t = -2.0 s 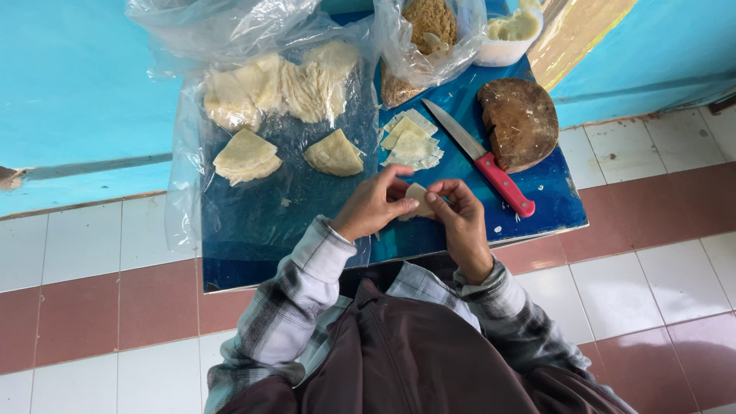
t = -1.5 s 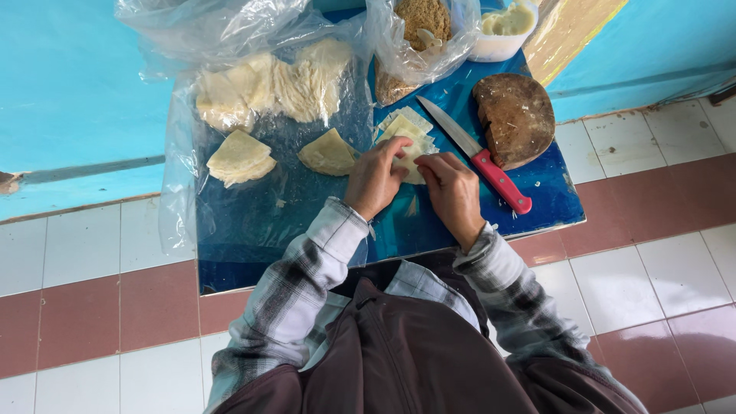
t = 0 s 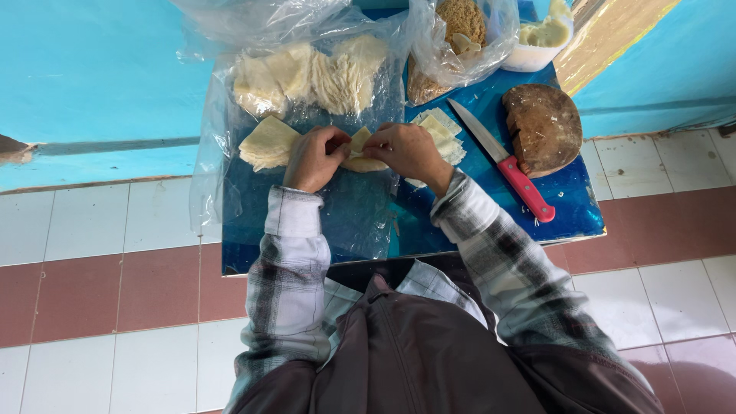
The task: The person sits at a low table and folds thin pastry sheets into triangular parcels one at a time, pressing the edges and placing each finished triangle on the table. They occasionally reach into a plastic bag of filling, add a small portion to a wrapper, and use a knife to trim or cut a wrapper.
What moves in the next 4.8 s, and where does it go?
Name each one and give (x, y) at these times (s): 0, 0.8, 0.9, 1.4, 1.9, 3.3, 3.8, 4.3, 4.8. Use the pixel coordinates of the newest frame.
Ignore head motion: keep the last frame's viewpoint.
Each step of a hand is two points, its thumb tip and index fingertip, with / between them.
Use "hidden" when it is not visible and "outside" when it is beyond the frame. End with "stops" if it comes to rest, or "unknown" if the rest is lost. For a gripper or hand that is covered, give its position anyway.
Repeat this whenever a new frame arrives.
thin triangular pastry sheet: (362, 145) (365, 146) (365, 145) (367, 146) (368, 142) (432, 188) (433, 194) (438, 189) (442, 185)
thin triangular pastry sheet: hidden hidden hidden hidden hidden (367, 142) (367, 142) (357, 150) (407, 165)
left hand: (348, 149)/(346, 139) (357, 143)/(349, 139) (358, 142)/(342, 143) (363, 142)/(358, 146) (355, 150)/(348, 154) (411, 170)/(410, 162) (414, 191)/(420, 184) (349, 153)/(337, 149) (406, 173)/(407, 149)
right hand: (368, 155)/(368, 151) (368, 147)/(368, 142) (371, 143)/(369, 142) (375, 139)/(372, 141) (378, 129)/(378, 133) (450, 188)/(448, 182) (449, 207)/(444, 194) (366, 168)/(367, 149) (422, 167)/(415, 164)

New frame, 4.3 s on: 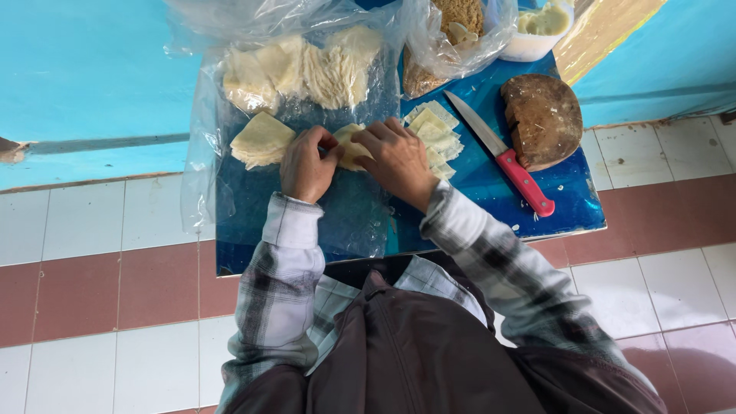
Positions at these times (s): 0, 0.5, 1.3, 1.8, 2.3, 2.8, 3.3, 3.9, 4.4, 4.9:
thin triangular pastry sheet: (348, 146) (400, 161) (449, 195) (441, 197) stops
left hand: (340, 149)/(329, 145) (398, 169)/(399, 145) (437, 205)/(440, 204) (431, 216)/(431, 214) (434, 220)/(434, 208) (431, 219)/(430, 208) (421, 139)/(428, 117) (413, 139)/(419, 127) (410, 144)/(417, 142) (406, 153)/(416, 155)
right hand: (358, 164)/(358, 145) (415, 163)/(407, 160) (472, 217)/(462, 200) (473, 224)/(460, 202) (553, 72)/(562, 43) (554, 31)/(551, 23) (461, 110)/(435, 100) (448, 120)/(432, 106) (451, 139)/(422, 126) (463, 137)/(438, 135)

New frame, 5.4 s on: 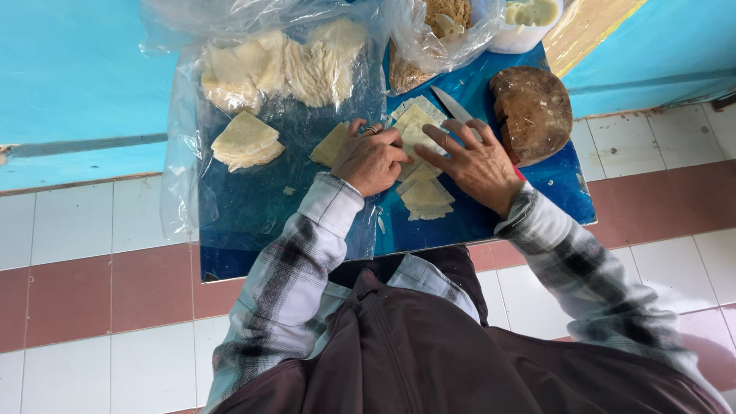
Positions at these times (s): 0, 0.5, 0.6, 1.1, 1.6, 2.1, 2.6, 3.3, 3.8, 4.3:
left hand: (397, 163)/(405, 169) (399, 190)/(406, 190) (399, 189)/(406, 190) (399, 190)/(406, 193) (388, 193)/(400, 187) (394, 209)/(407, 199) (393, 206)/(407, 198) (392, 204)/(406, 198) (393, 203)/(406, 198) (386, 202)/(398, 195)
right hand: (447, 162)/(420, 147) (452, 182)/(419, 172) (455, 182)/(422, 170) (491, 138)/(469, 131) (530, 23)/(529, 23) (454, 199)/(416, 185) (462, 199)/(430, 182) (451, 225)/(417, 200) (483, 3)/outside (449, 16)/(451, 24)

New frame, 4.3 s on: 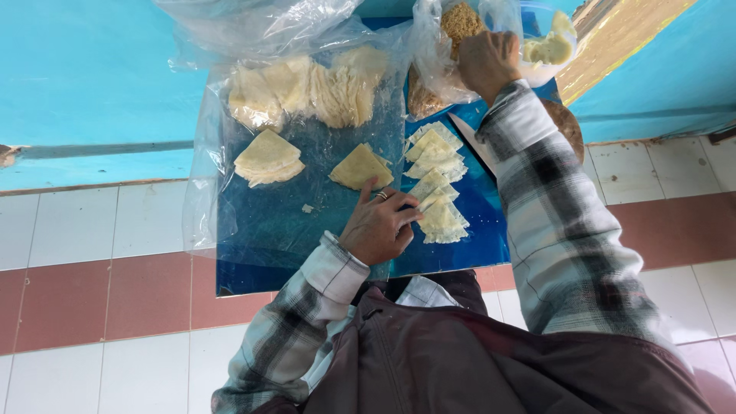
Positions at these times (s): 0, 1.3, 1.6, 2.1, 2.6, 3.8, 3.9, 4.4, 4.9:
small pale plastic spoon: hidden (466, 63) (478, 43) (474, 38) (468, 168) (480, 51) (477, 54) (470, 63) (470, 63)
left hand: (407, 227)/(418, 221) (416, 234)/(420, 224) (420, 236)/(422, 226) (420, 235)/(422, 225) (422, 237)/(423, 223) (426, 247)/(423, 226) (428, 247)/(426, 226) (424, 233)/(420, 225) (430, 229)/(426, 227)
right hand: (470, 51)/(471, 59) (474, 41)/(473, 43) (496, 28)/(497, 27) (489, 31)/(487, 37) (498, 163)/(493, 159) (505, 70)/(498, 44) (485, 48)/(477, 25) (478, 247)/(485, 237) (472, 239)/(476, 235)

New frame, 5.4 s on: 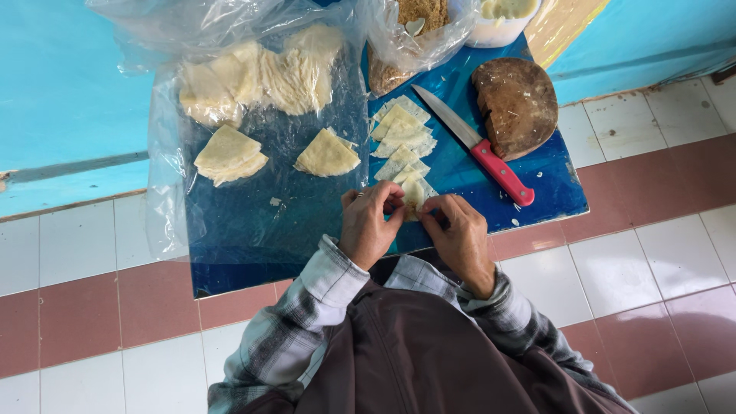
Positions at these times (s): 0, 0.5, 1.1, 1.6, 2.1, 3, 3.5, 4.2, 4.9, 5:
left hand: (404, 208)/(401, 195) (405, 216)/(412, 192) (413, 199)/(410, 189) (409, 209)/(408, 197) (409, 195)/(407, 190) (404, 191)/(397, 186) (403, 195)/(397, 191) (404, 225)/(421, 204) (390, 208)/(399, 195) (386, 204)/(395, 194)
right hand: (419, 212)/(427, 206) (416, 216)/(419, 201) (418, 205)/(424, 199) (417, 203)/(419, 197) (418, 208)/(419, 200) (413, 201)/(415, 193) (416, 197)/(415, 187) (403, 191)/(411, 184) (413, 199)/(409, 191) (413, 200)/(411, 193)

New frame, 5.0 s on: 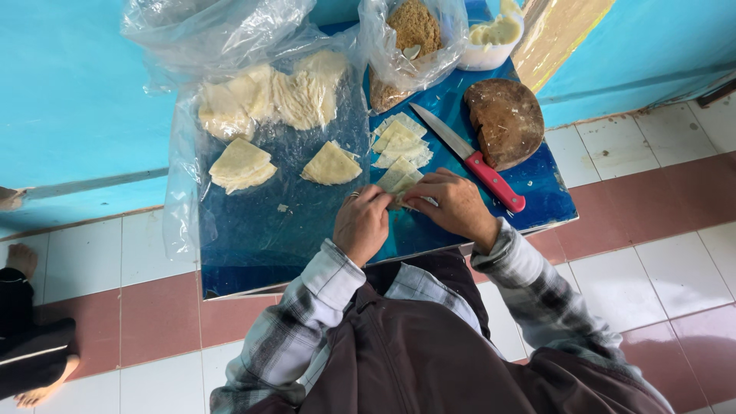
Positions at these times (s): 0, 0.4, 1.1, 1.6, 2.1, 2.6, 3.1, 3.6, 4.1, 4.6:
thin triangular pastry sheet: (401, 200) (396, 202) (408, 202) (398, 201) (400, 199) (410, 199) (409, 200) (408, 200) (408, 197) (417, 197)
left hand: (386, 208)/(393, 199) (388, 219)/(396, 206) (392, 224)/(403, 204) (384, 212)/(393, 206) (382, 207)/(396, 198) (400, 207)/(405, 199) (404, 206)/(400, 203) (404, 211)/(400, 207) (405, 207)/(401, 203) (408, 205)/(403, 204)
right hand: (410, 204)/(408, 197) (399, 198)/(406, 191) (402, 196)/(409, 190) (404, 202)/(394, 194) (408, 207)/(403, 189) (418, 216)/(419, 203) (415, 211)/(416, 206) (415, 211)/(416, 203) (415, 207)/(417, 200) (431, 207)/(428, 197)

